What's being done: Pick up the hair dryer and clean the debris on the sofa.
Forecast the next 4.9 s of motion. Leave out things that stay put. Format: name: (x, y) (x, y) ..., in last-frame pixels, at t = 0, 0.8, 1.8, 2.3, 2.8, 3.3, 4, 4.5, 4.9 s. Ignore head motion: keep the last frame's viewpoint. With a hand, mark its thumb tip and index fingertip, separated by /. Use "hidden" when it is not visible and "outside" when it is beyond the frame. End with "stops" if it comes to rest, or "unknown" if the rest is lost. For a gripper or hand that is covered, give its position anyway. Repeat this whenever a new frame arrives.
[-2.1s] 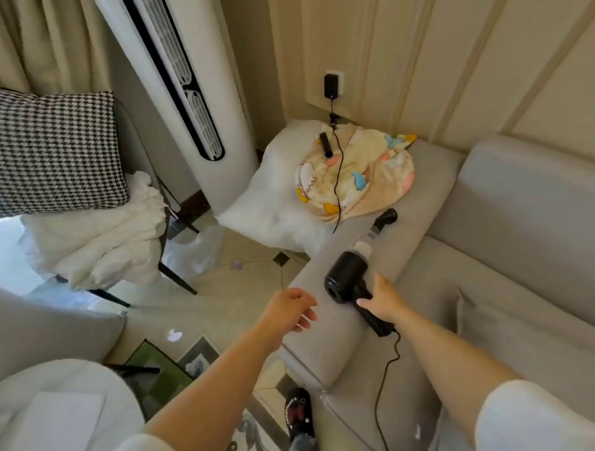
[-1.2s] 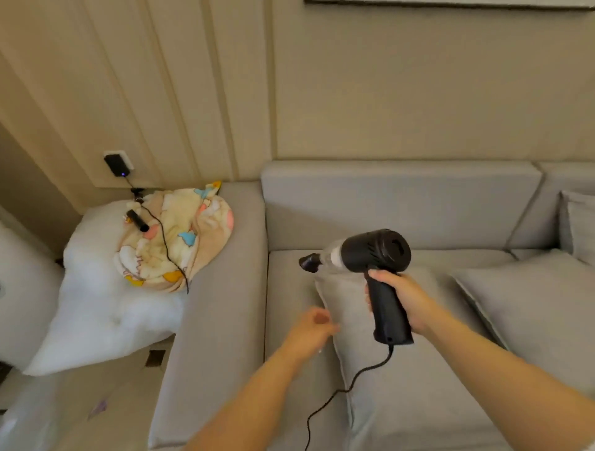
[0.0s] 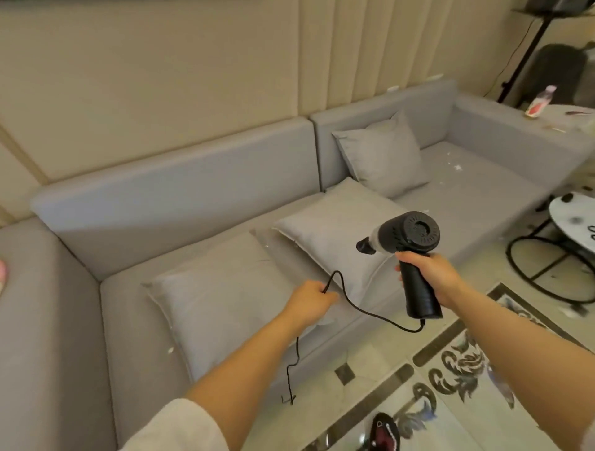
black corded hair dryer: (407, 244) (515, 198) (560, 152) (565, 136) (547, 104) (520, 103) (499, 110) (493, 117) (492, 117)
left hand: (335, 296)/(323, 300) (453, 223)/(456, 228) (521, 160)/(530, 160) (530, 142)/(538, 141) (510, 121)/(514, 118) (503, 114)/(511, 111) (495, 121)/(504, 117) (487, 126)/(496, 123) (486, 127)/(495, 124)
right hand: (394, 258)/(398, 260) (502, 213)/(501, 214) (554, 161)/(551, 165) (559, 146)/(557, 149) (540, 115)/(542, 116) (517, 112)/(519, 112) (497, 116)/(496, 119) (489, 124)/(491, 125) (488, 125)/(491, 124)

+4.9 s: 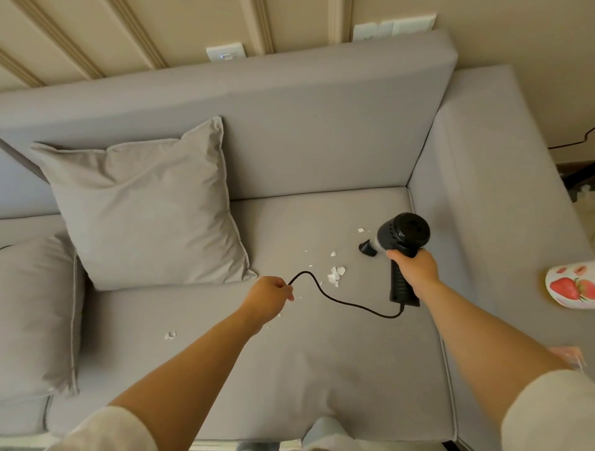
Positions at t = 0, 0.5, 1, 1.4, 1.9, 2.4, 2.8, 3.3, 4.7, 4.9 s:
black corded hair dryer: (403, 239) (414, 229) (403, 215) (404, 214) (403, 214) (389, 224) (361, 234) (341, 232) (281, 278) (270, 281)
left hand: (287, 287)/(292, 301) (285, 286)/(291, 298) (282, 285)/(288, 296) (279, 284)/(285, 294) (280, 282)/(285, 293) (274, 288)/(279, 299) (246, 299)/(251, 311) (232, 311)/(237, 322) (145, 370)/(147, 384) (133, 375)/(137, 387)
right hand: (386, 251)/(396, 253) (397, 238)/(411, 239) (385, 224)/(397, 224) (388, 223)/(399, 224) (385, 223)/(395, 225) (374, 235)/(384, 236) (347, 245)/(357, 246) (329, 246)/(339, 246) (263, 291)/(281, 289) (255, 295)/(272, 294)

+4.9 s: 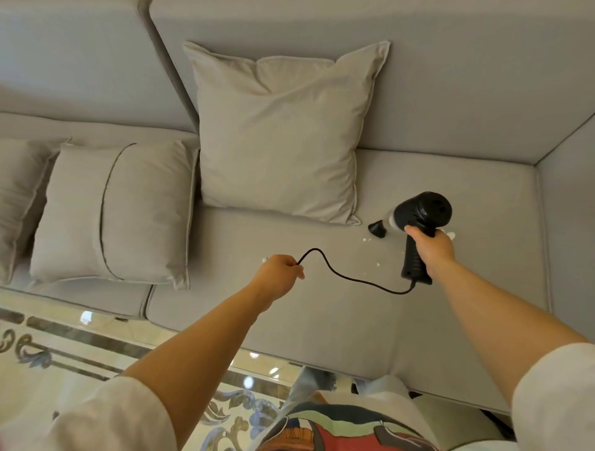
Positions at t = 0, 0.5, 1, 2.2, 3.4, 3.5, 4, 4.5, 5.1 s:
black corded hair dryer: (422, 217) (409, 217) (426, 236) (418, 262) (564, 225) (562, 219) (550, 212) (547, 211) (545, 204)
left hand: (297, 268)/(304, 278) (291, 266)/(296, 277) (303, 264)/(307, 276) (289, 283)/(293, 293) (415, 267)/(429, 279) (416, 266)/(430, 278) (417, 262)/(433, 273) (417, 260)/(429, 271) (413, 261)/(427, 272)
right hand: (406, 226)/(415, 231) (394, 227)/(402, 232) (409, 249)/(416, 252) (399, 271)/(408, 278) (543, 231)/(542, 241) (542, 226)/(540, 236) (533, 221)/(532, 229) (531, 220)/(531, 228) (530, 212)/(529, 220)

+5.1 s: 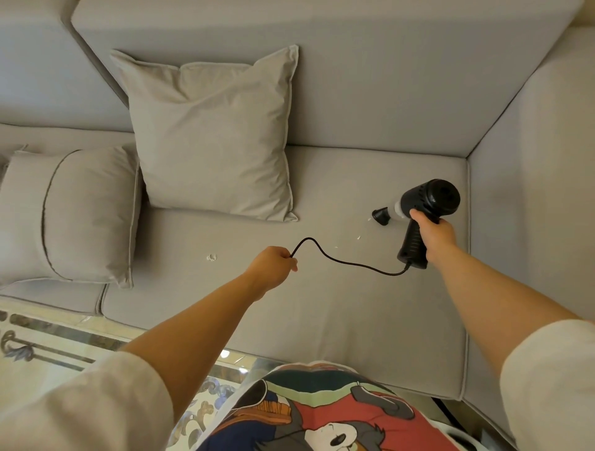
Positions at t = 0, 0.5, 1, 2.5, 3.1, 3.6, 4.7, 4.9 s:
black corded hair dryer: (428, 203) (415, 195) (407, 196) (345, 239) (258, 241) (187, 218) (169, 230) (131, 215)
left hand: (291, 261)/(297, 271) (284, 264)/(289, 274) (280, 263)/(286, 272) (197, 274)/(205, 282) (120, 271)/(131, 277) (97, 307)/(109, 310) (66, 303)/(73, 308) (59, 281)/(66, 266)
right hand: (411, 211)/(419, 217) (399, 205)/(409, 211) (391, 206)/(401, 211) (323, 244)/(340, 250) (241, 250)/(257, 256) (174, 231)/(194, 230) (153, 244)/(178, 245) (116, 232)/(139, 233)

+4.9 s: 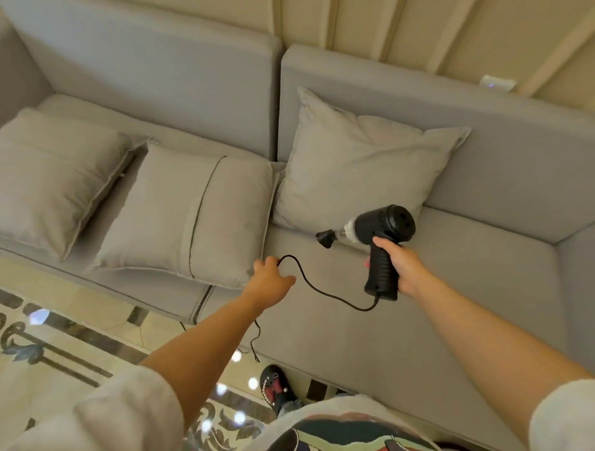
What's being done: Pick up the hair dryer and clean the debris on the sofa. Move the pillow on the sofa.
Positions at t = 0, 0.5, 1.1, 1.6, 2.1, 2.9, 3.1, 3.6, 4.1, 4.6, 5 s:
black corded hair dryer: (383, 229) (381, 176) (328, 140) (281, 141) (281, 158) (386, 140) (431, 154) (462, 165) (383, 152) (122, 143) (128, 172)
plain gray pillow: (363, 170) (363, 170) (363, 170) (368, 168) (368, 179) (455, 225) (533, 248) (568, 233) (479, 244) stops
left hand: (293, 274)/(280, 261) (397, 250)/(388, 230) (341, 187)/(324, 177) (292, 179)/(277, 170) (289, 194)/(278, 186) (384, 190)/(375, 174) (430, 207)/(417, 192) (461, 217)/(453, 202) (391, 206)/(381, 191) (159, 197)/(139, 187) (157, 216)/(138, 206)
right hand: (369, 241)/(371, 246) (381, 201)/(373, 196) (411, 186)/(407, 183) (360, 154)/(370, 143) (352, 168)/(368, 155) (516, 199)/(509, 194) (583, 224)/(573, 218) (587, 224)/(581, 209) (480, 217)/(469, 212) (247, 228)/(251, 228) (262, 214)/(270, 222)

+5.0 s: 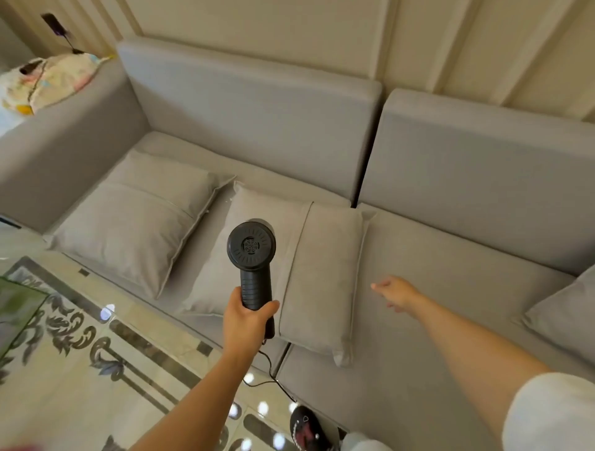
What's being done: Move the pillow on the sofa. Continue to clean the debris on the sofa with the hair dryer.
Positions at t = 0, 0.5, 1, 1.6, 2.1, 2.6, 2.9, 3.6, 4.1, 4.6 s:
black corded hair dryer: (252, 253) (259, 246) (203, 231) (247, 202) (371, 195) (410, 172) (413, 173) (418, 213) (377, 235) (297, 292)
gray pillow with seam flap: (288, 268) (290, 263) (283, 249) (476, 303) (501, 315) (500, 239) (504, 238) (520, 224) stops
left hand: (277, 301)/(262, 292) (280, 286)/(266, 277) (215, 275)/(200, 265) (251, 260)/(240, 242) (365, 255)/(353, 240) (404, 233)/(393, 217) (410, 231)/(395, 214) (415, 272)/(399, 256) (238, 303)/(241, 273) (128, 337)/(143, 339)
right hand: (369, 287)/(376, 295) (323, 283)/(337, 289) (321, 243)/(318, 245) (497, 233)/(495, 240) outside outside outside (397, 236)/(392, 230) (357, 247)/(363, 251) (277, 307)/(293, 309)

